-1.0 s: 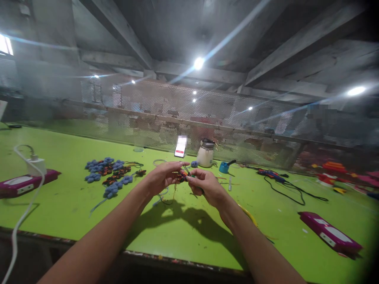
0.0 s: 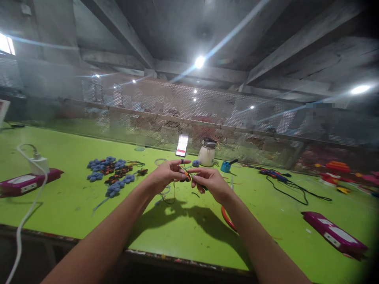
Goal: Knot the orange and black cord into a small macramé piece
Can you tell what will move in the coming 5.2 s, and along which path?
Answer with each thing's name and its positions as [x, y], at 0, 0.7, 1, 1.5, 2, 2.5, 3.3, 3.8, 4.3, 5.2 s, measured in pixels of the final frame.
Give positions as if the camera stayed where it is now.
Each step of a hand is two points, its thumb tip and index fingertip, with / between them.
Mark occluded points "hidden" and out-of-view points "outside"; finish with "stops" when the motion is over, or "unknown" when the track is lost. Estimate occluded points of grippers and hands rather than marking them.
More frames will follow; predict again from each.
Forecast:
right hand: [192, 177]/[186, 171] [194, 175]/[189, 168] [194, 175]/[188, 168] [194, 175]/[188, 168] [193, 176]/[187, 170] [194, 176]/[188, 170] [196, 177]/[189, 171] [194, 178]/[188, 175] [193, 181]/[193, 181] [193, 180]/[193, 180]

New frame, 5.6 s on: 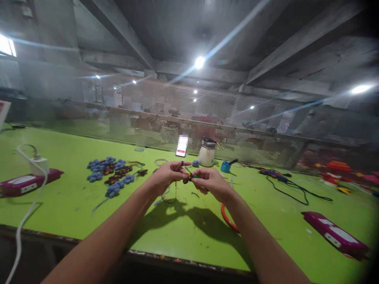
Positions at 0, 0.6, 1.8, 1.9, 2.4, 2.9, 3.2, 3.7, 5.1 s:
small orange and black knotted cord piece: [187, 178] [187, 179] [184, 178] [185, 179] [185, 173] [182, 171] [180, 171] [184, 179] [186, 179]
left hand: [188, 178]/[191, 165] [188, 178]/[191, 164] [188, 177]/[192, 163] [189, 177]/[193, 162] [187, 169]/[189, 155] [184, 168]/[187, 156] [181, 168]/[185, 157] [188, 177]/[188, 155] [190, 177]/[193, 160]
right hand: [192, 180]/[192, 180] [192, 179]/[190, 178] [193, 176]/[191, 177] [193, 176]/[192, 178] [193, 169]/[193, 173] stops

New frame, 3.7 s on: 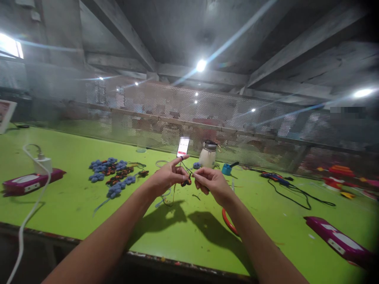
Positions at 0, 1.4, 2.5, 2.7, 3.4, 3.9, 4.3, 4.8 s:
left hand: [189, 179]/[190, 157] [191, 179]/[194, 162] [193, 179]/[191, 160] [193, 180]/[190, 158] [190, 179]/[196, 160] [192, 177]/[192, 160] [189, 178]/[193, 164] [190, 179]/[194, 166]
right hand: [195, 175]/[194, 179] [196, 173]/[194, 175] [196, 172]/[193, 173] [196, 174]/[191, 171] [196, 177]/[192, 173] [196, 172]/[193, 166] [197, 174]/[193, 169] [194, 176]/[192, 168]

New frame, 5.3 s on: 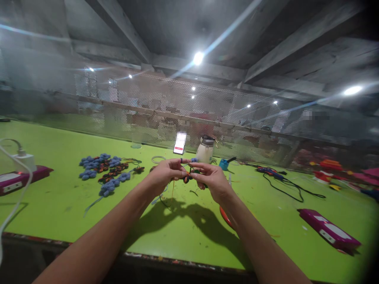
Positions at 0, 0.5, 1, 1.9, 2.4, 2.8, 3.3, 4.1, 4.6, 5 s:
left hand: [188, 176]/[191, 163] [187, 175]/[192, 161] [187, 175]/[191, 161] [187, 176]/[191, 162] [188, 176]/[191, 163] [187, 176]/[191, 163] [187, 176]/[192, 164] [188, 178]/[192, 172] stops
right hand: [191, 175]/[189, 165] [191, 175]/[188, 166] [190, 176]/[188, 166] [194, 174]/[189, 167] [193, 174]/[188, 168] [193, 174]/[188, 168] [194, 175]/[188, 169] [203, 183]/[192, 179] [202, 183]/[190, 180] [199, 183]/[188, 178]

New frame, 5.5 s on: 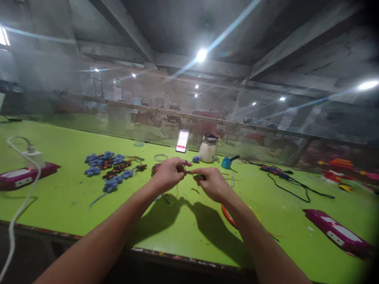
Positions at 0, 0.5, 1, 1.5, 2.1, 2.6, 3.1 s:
small orange and black knotted cord piece: [184, 173] [183, 170] [174, 167] [181, 171] [184, 174] stops
left hand: [185, 173]/[191, 169] [185, 168]/[188, 155] [177, 166]/[180, 162] [182, 171]/[186, 152] [185, 174]/[188, 151] [181, 171]/[185, 157] [183, 173]/[187, 159]
right hand: [194, 178]/[187, 172] [190, 170]/[185, 164] [191, 175]/[182, 168] [190, 172]/[185, 165] stops

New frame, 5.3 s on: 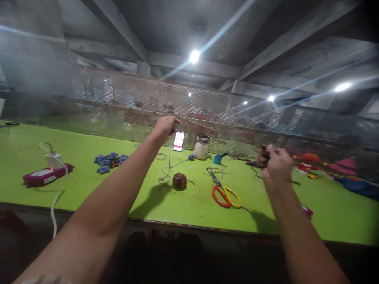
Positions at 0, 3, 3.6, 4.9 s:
small orange and black knotted cord piece: [264, 157] [237, 176] [232, 178] [207, 176]
green-handled crochet hook: [266, 153] [242, 172] [236, 173] [209, 167]
left hand: [180, 116]/[181, 125] [130, 153]/[127, 165] [133, 155]/[139, 155] [145, 150]/[148, 154]
right hand: [265, 142]/[260, 151] [236, 169]/[240, 174] [231, 169]/[234, 174] [204, 167]/[207, 170]

